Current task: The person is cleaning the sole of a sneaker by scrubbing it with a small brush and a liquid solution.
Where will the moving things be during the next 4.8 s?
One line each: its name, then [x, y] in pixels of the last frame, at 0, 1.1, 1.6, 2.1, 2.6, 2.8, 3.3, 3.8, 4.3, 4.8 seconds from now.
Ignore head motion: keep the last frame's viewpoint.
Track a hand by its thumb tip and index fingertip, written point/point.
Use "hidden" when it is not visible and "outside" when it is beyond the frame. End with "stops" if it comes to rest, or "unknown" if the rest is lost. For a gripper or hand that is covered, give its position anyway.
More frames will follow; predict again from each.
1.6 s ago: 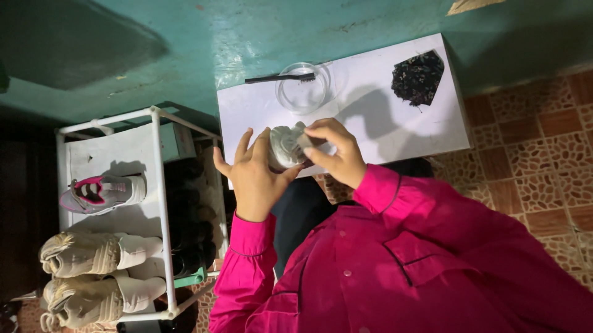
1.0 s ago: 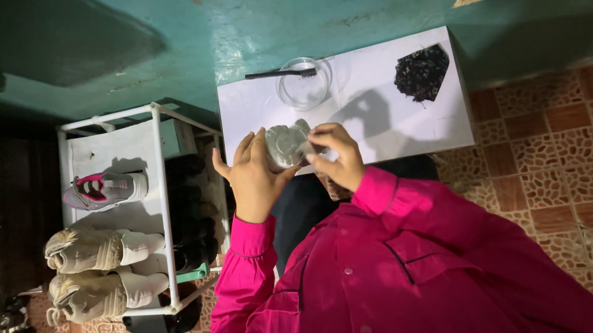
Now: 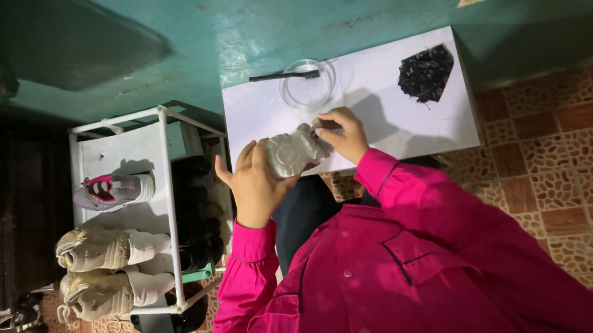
small block-shaped scrub brush: [320, 126] [304, 138] [319, 141] [325, 140] [299, 156] [305, 135] [304, 134] [302, 155] [307, 165] [316, 156]
left hand: [297, 176]/[267, 143] [302, 177]/[271, 145] [300, 172]/[266, 145] [301, 172]/[267, 145] [307, 174]/[280, 146] [306, 176]/[278, 145] [307, 177]/[285, 143] [307, 176]/[289, 143] [304, 179]/[284, 144] [300, 176]/[275, 142]
right hand: [317, 131]/[319, 117] [303, 145]/[303, 129] [316, 148]/[316, 134] [325, 144]/[324, 132] [302, 163]/[299, 140] [309, 141]/[306, 121] [311, 138]/[306, 120] [306, 157]/[299, 140] [315, 165]/[308, 154] [322, 156]/[317, 144]

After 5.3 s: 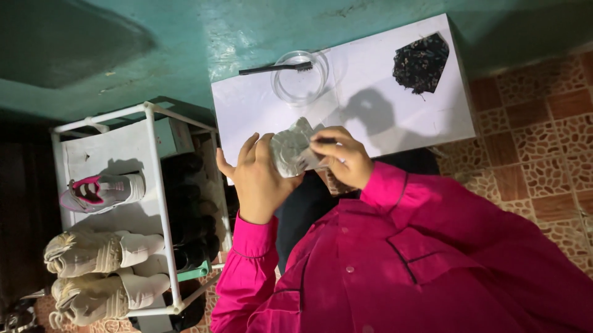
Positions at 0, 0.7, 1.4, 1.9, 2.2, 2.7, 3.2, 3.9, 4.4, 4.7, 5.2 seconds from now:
small gray and pink sneaker with white sole: [293, 149] [297, 149] [280, 154] [278, 158] [280, 157] [283, 156] [284, 154] [288, 159] [293, 159] stops
small block-shaped scrub brush: [310, 157] [313, 116] [306, 144] [316, 151] [315, 151] [307, 123] [307, 115] [303, 131] [310, 119] stops
left hand: [297, 174]/[271, 138] [301, 174]/[275, 137] [285, 181]/[256, 144] [277, 188]/[251, 151] [282, 185]/[255, 150] [285, 181]/[259, 147] [285, 181]/[258, 145] [290, 182]/[267, 150] [294, 182]/[272, 153] [292, 182]/[269, 149] [292, 183]/[269, 147]
right hand: [317, 155]/[311, 145] [317, 119]/[315, 105] [312, 146]/[303, 131] [322, 155]/[312, 143] [321, 153]/[313, 140] [309, 131]/[307, 112] [310, 121]/[306, 103] [310, 134]/[303, 120] [316, 126]/[310, 107] [316, 126]/[311, 109] [313, 120]/[307, 103]

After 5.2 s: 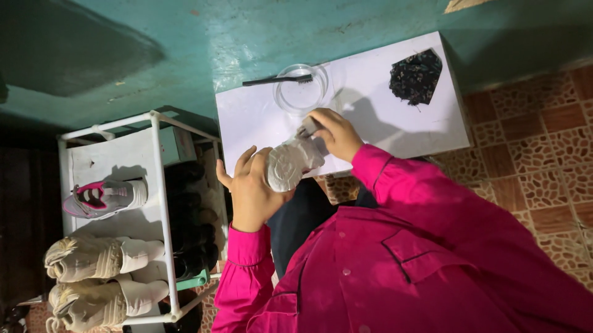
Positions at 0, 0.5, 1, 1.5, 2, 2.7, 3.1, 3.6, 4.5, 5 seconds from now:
small block-shaped scrub brush: [309, 126] [305, 136] [307, 135] [310, 132] [313, 148] [322, 156] [317, 160] [308, 136] [301, 146] [317, 146]
left hand: [292, 188]/[271, 153] [293, 188]/[272, 154] [287, 187]/[264, 153] [284, 184]/[259, 151] [285, 186]/[260, 148] [289, 187]/[264, 150] [286, 186]/[266, 149] [292, 180]/[270, 147] [288, 179]/[267, 144] [289, 181]/[265, 146]
right hand: [314, 129]/[308, 113] [309, 137]/[300, 123] [309, 141]/[304, 121] [314, 140]/[310, 121] [316, 151]/[312, 137] [328, 158]/[319, 146] [325, 161]/[316, 149] [310, 141]/[307, 122] [306, 147]/[299, 133] [320, 150]/[314, 136]

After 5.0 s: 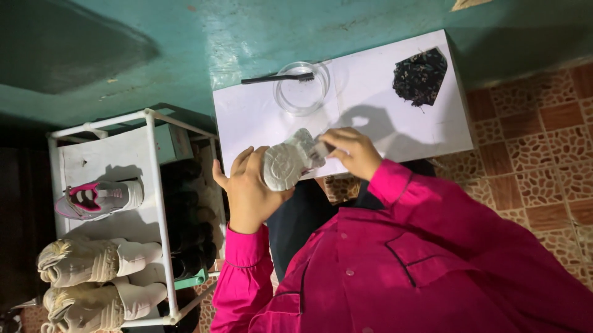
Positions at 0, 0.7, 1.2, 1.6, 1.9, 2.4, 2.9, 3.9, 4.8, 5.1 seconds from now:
small block-shaped scrub brush: [321, 150] [310, 131] [315, 132] [310, 148] [312, 153] [321, 144] [325, 144] [316, 144] [303, 133] [304, 128]
right hand: [324, 153]/[318, 139] [313, 137]/[308, 118] [316, 139]/[313, 120] [313, 151]/[305, 136] [317, 153]/[309, 140] [324, 149]/[318, 133] [328, 153]/[325, 133] [317, 151]/[313, 130] [311, 133]/[299, 121] [308, 138]/[300, 117]

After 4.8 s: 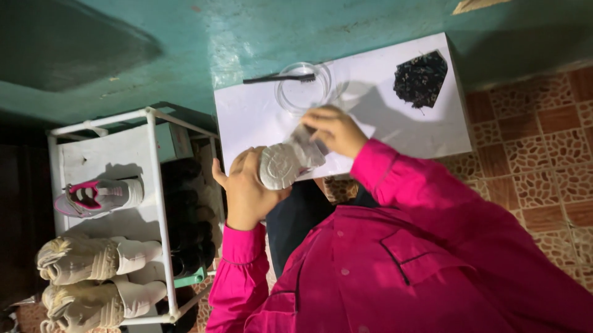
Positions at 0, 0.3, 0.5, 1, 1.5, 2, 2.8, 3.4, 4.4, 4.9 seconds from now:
small block-shaped scrub brush: [304, 132] [305, 128] [304, 132] [312, 126] [306, 128] [313, 131] [324, 131] [326, 141] [315, 135] [313, 132]
left hand: [290, 186]/[265, 152] [290, 184]/[264, 153] [292, 184]/[266, 151] [293, 182]/[266, 149] [293, 182]/[269, 148] [291, 183]/[267, 149] [285, 194]/[277, 160] [276, 202]/[284, 165] [285, 196]/[267, 159] [285, 197]/[264, 157]
right hand: [312, 132]/[300, 121] [309, 137]/[301, 117] [308, 141]/[299, 121] [315, 133]/[309, 115] [310, 134]/[301, 118] [316, 139]/[309, 120] [327, 139]/[324, 120] [329, 144]/[323, 130] [316, 142]/[313, 124] [316, 138]/[311, 119]

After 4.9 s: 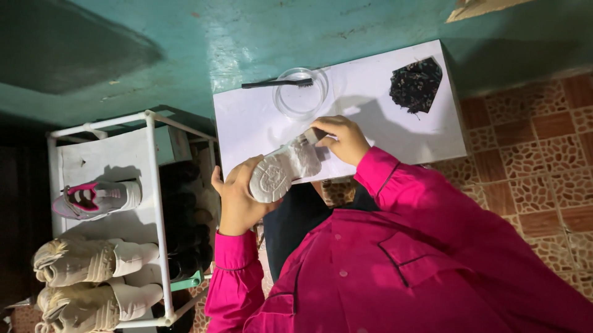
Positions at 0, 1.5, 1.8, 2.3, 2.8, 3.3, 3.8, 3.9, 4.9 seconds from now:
small gray and pink sneaker with white sole: [283, 169] [286, 168] [286, 168] [291, 166] [292, 164] [291, 162] [293, 162] [294, 162] [289, 162]
small block-shaped scrub brush: [311, 136] [323, 155] [318, 162] [313, 144] [316, 135] [319, 144] [319, 159] [325, 148] [322, 156]
left hand: [283, 200]/[262, 161] [290, 197]/[267, 157] [290, 196]/[268, 155] [293, 193]/[274, 153] stops
right hand: [315, 143]/[310, 123] [324, 162]/[320, 145] [322, 167]/[317, 151] [316, 152]/[310, 134] [319, 141]/[316, 124] [324, 147]/[320, 133] [328, 157]/[318, 145] [329, 152]/[325, 135] [329, 157]/[320, 144]

